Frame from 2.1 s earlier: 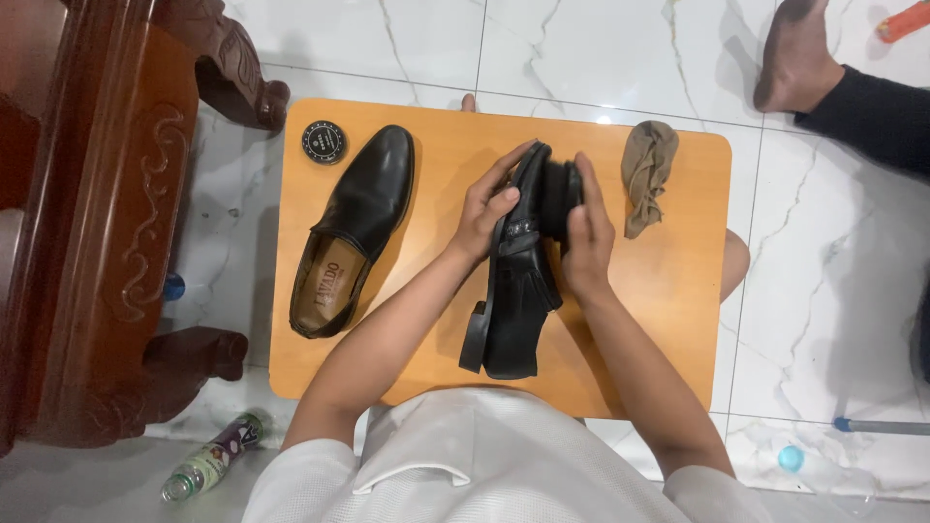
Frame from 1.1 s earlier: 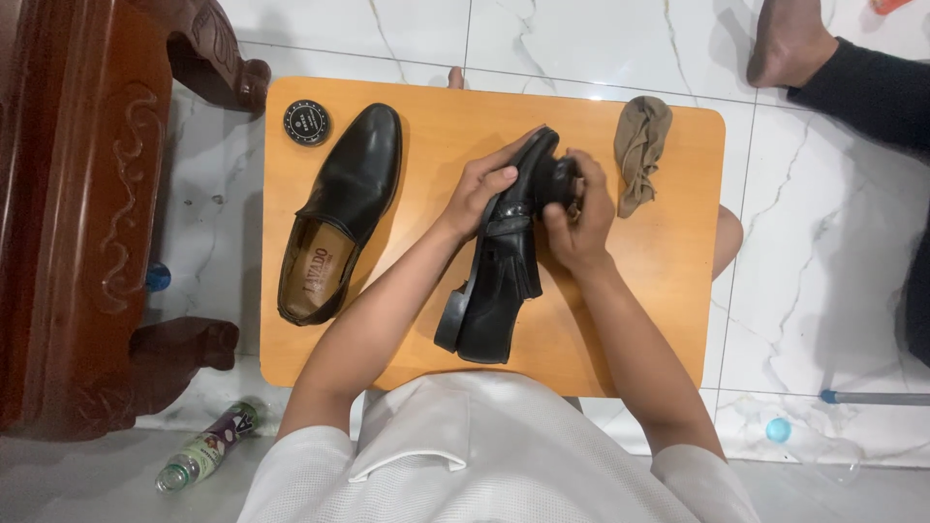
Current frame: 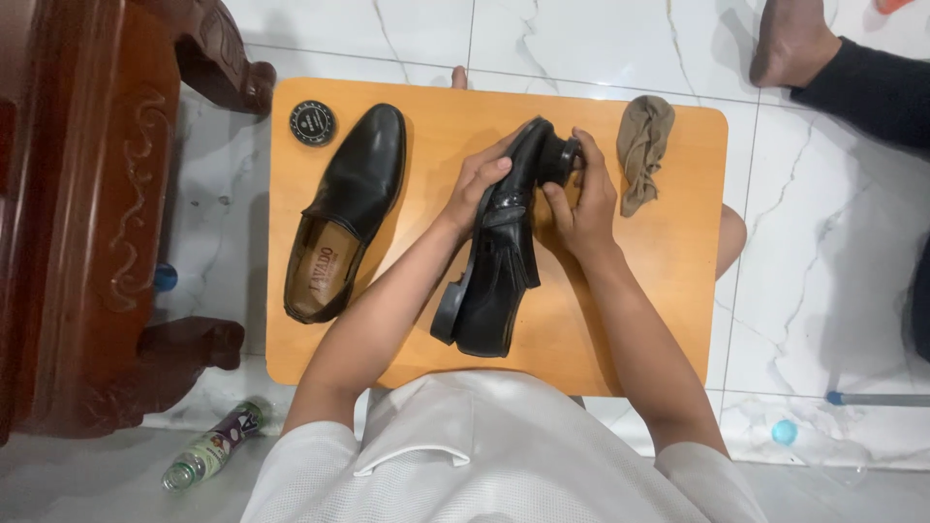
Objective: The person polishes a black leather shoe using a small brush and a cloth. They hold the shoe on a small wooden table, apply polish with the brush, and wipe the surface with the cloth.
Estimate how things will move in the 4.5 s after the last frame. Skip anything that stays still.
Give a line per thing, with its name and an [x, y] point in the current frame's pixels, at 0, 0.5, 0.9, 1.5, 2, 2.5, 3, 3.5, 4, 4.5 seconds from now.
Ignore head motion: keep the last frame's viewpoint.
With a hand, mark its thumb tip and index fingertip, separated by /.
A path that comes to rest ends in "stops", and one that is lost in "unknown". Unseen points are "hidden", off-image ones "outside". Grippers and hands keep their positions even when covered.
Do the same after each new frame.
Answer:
small round black shoe brush: [559, 160] [554, 167] [560, 159] [562, 169] [562, 167] [551, 160] [552, 180] [551, 173] [550, 168] [541, 173]
left hand: [508, 163]/[531, 125] [508, 163]/[532, 124] [508, 164]/[530, 123] [527, 182]/[532, 130] [528, 182]/[533, 131] [516, 206]/[515, 139] [515, 200]/[519, 134] [513, 201]/[517, 136] [511, 202]/[515, 135] [492, 198]/[509, 130]
right hand: [542, 189]/[577, 130] [535, 196]/[571, 133] [540, 188]/[579, 133] [559, 198]/[581, 129] [569, 187]/[571, 136] [565, 167]/[556, 128] [558, 216]/[559, 144] [555, 204]/[559, 139] [537, 193]/[558, 131] [538, 203]/[561, 131]

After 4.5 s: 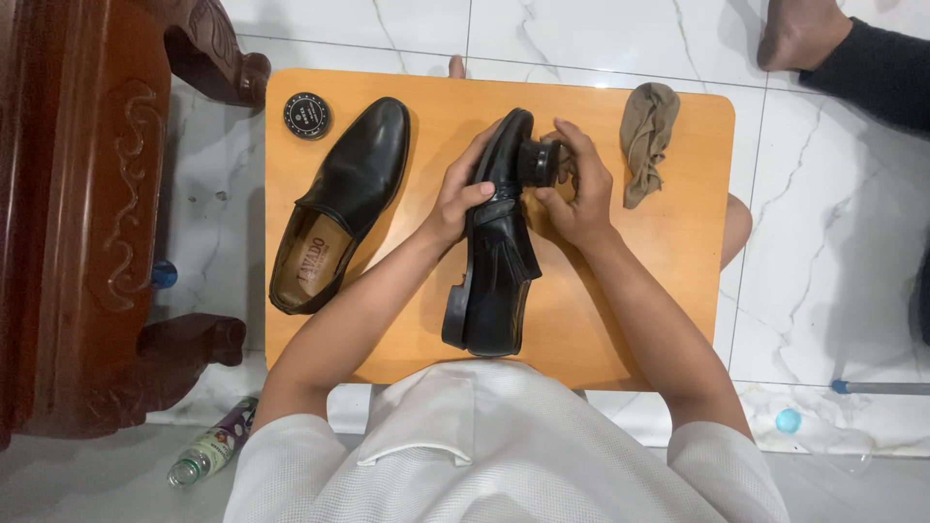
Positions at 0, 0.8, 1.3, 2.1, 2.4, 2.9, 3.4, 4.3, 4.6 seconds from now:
black leather loafer with strap: [496, 235] [491, 234] [489, 235] [488, 234] [488, 236] [490, 237] [486, 239] [477, 236] [475, 235]
left hand: [490, 189]/[507, 119] [490, 189]/[504, 117] [488, 188]/[502, 116] [486, 186]/[509, 116] [489, 185]/[508, 117] [491, 187]/[510, 121] [489, 190]/[508, 123] [479, 185]/[496, 133] [473, 180]/[496, 130]
right hand: [537, 194]/[559, 119] [519, 193]/[548, 132] [528, 179]/[552, 121] [535, 197]/[549, 128] [530, 203]/[546, 132] [534, 202]/[547, 133] [533, 202]/[546, 133] [514, 200]/[534, 128] [519, 191]/[533, 117]

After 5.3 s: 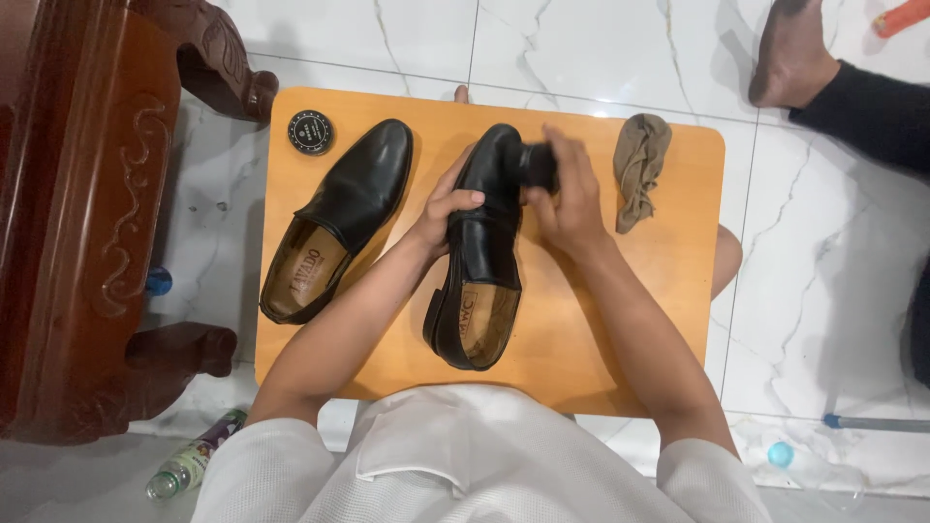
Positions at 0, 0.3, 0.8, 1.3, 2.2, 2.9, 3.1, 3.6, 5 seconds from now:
small round black shoe brush: [536, 166] [526, 177] [537, 160] [533, 159] [538, 157] [544, 153] [529, 175] [552, 145] [554, 149]
left hand: [481, 199]/[496, 141] [479, 198]/[493, 141] [486, 196]/[498, 141] [483, 195]/[494, 155] [493, 197]/[506, 152] [502, 200]/[517, 155] [491, 200]/[503, 157] [503, 202]/[517, 160] [475, 203]/[509, 151]
right hand: [529, 200]/[545, 127] [524, 216]/[539, 140] [526, 187]/[546, 126] [524, 188]/[543, 128] [528, 184]/[549, 122] [532, 179]/[555, 120] [518, 203]/[539, 136] [543, 173]/[562, 112] [552, 165]/[569, 117]

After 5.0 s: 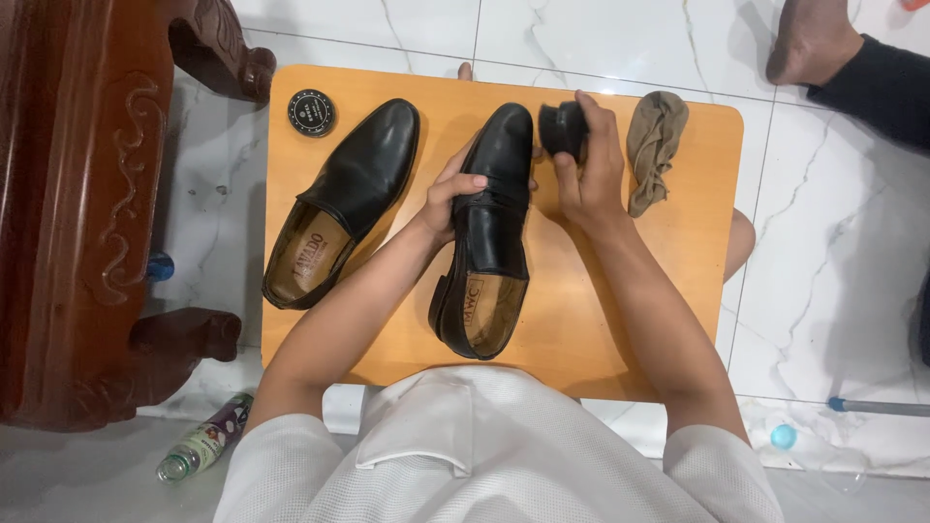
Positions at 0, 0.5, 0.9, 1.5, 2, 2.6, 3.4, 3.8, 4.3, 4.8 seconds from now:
small round black shoe brush: [562, 129] [554, 150] [545, 153] [548, 138] [540, 159] [542, 153] [544, 158] [549, 146] [539, 159] [553, 139]
left hand: [478, 186]/[513, 131] [496, 188]/[517, 132] [489, 178]/[514, 134] [472, 168]/[503, 108] [472, 165]/[497, 117] [476, 172]/[501, 123] [484, 175]/[507, 128] [487, 168]/[510, 125] [481, 157]/[502, 124] [481, 154]/[511, 135]
right hand: [559, 146]/[578, 94] [552, 191]/[568, 109] [542, 189]/[556, 113] [537, 158]/[558, 101] [529, 192]/[553, 117] [532, 183]/[553, 112] [530, 194]/[549, 116] [530, 173]/[554, 108] [526, 197]/[543, 120] [531, 177]/[581, 119]

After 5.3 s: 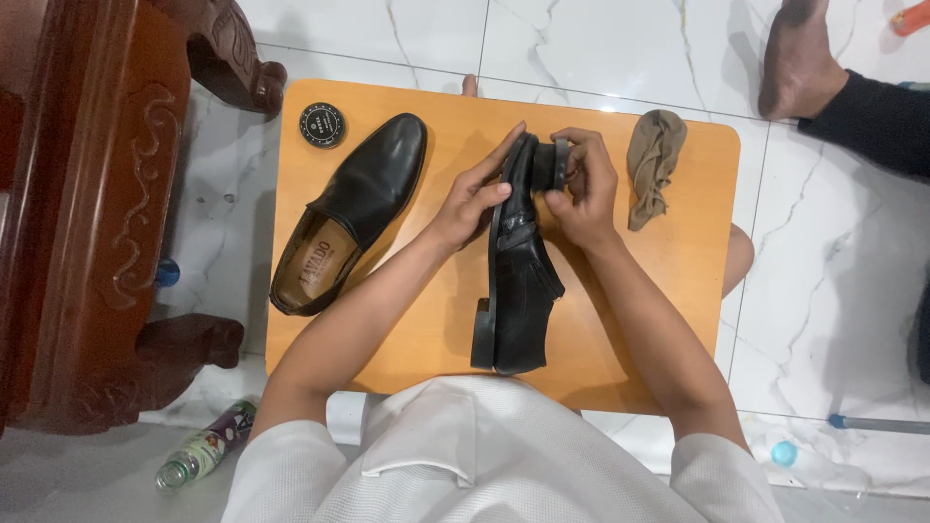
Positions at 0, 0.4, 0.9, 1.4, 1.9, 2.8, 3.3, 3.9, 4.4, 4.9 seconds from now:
black leather loafer with strap: [517, 254] [518, 256] [513, 263] [513, 258] [509, 266] stops
small round black shoe brush: [551, 164] [558, 158] [563, 156] [564, 153] [567, 150] [575, 153] [576, 157] [571, 156] [570, 152] [574, 148]
left hand: [512, 190]/[523, 130] [513, 191]/[523, 128] [517, 198]/[529, 139] [519, 193]/[531, 135] [522, 200]/[536, 145] stops
right hand: [548, 194]/[562, 171] [553, 161]/[553, 144] [582, 182]/[571, 131] [580, 173]/[566, 117] [595, 153]/[560, 109] [615, 164]/[567, 115] [613, 168]/[564, 120] [605, 152]/[564, 121] [601, 155]/[559, 118] [609, 145]/[564, 109]

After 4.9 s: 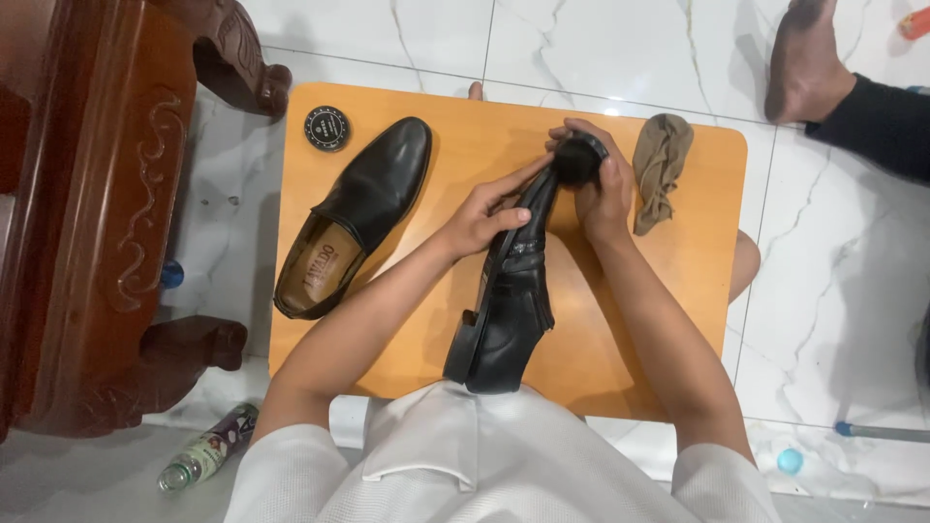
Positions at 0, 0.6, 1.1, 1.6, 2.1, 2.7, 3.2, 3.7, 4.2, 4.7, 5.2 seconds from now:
black leather loafer with strap: [511, 279] [510, 280] [510, 282] [511, 282] [521, 279] [506, 292] [506, 285] [498, 282] [499, 283] [489, 292] [490, 295]
small round black shoe brush: [578, 158] [573, 158] [572, 166] [570, 161] [582, 173] [575, 192] [567, 178] [545, 206] [550, 196] hidden hidden
left hand: [529, 214]/[546, 156] [526, 211]/[544, 156] [524, 214]/[539, 155] [522, 215]/[539, 159] [530, 213]/[556, 151] [528, 224]/[550, 177] [531, 215]/[546, 150] [526, 218]/[542, 186] [510, 183]/[544, 173] [523, 200]/[551, 182] [534, 206]/[555, 183]
right hand: [614, 157]/[569, 120] [578, 159]/[556, 128] [577, 175]/[565, 128] [572, 166]/[558, 130] [585, 190]/[578, 134] [581, 223]/[563, 152] [576, 194]/[550, 141] [532, 244]/[516, 175] [518, 220]/[540, 162] [456, 337]/[470, 292] [483, 312]/[511, 267]

